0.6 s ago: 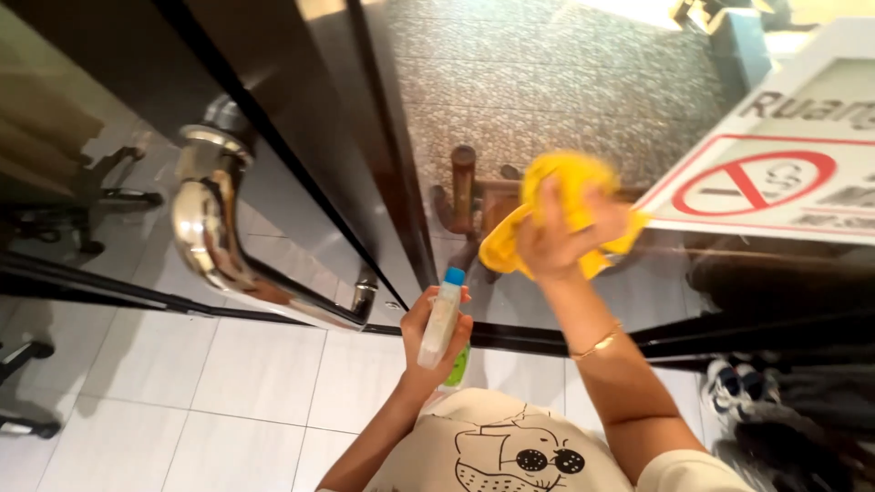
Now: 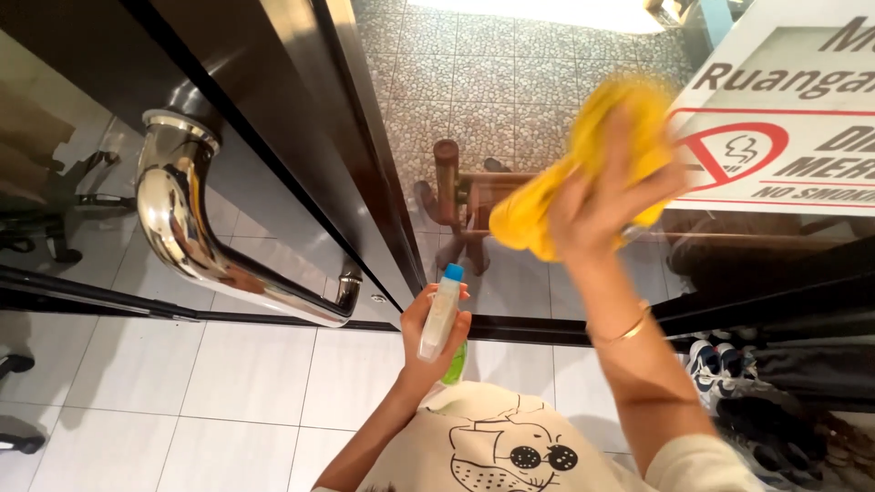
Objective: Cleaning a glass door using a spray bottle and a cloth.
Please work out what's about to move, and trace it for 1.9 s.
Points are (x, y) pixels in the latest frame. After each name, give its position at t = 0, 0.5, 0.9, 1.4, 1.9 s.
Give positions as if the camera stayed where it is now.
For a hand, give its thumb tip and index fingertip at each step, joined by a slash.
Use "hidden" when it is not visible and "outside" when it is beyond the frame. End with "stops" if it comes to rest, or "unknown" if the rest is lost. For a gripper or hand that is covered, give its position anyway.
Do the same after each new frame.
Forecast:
yellow cleaning cloth: (591, 171) (588, 186) (527, 267) (622, 141) (539, 238)
right hand: (580, 172)/(615, 121) (579, 182)/(656, 137) (508, 263)/(523, 237) (638, 106)/outside (507, 237)/(518, 216)

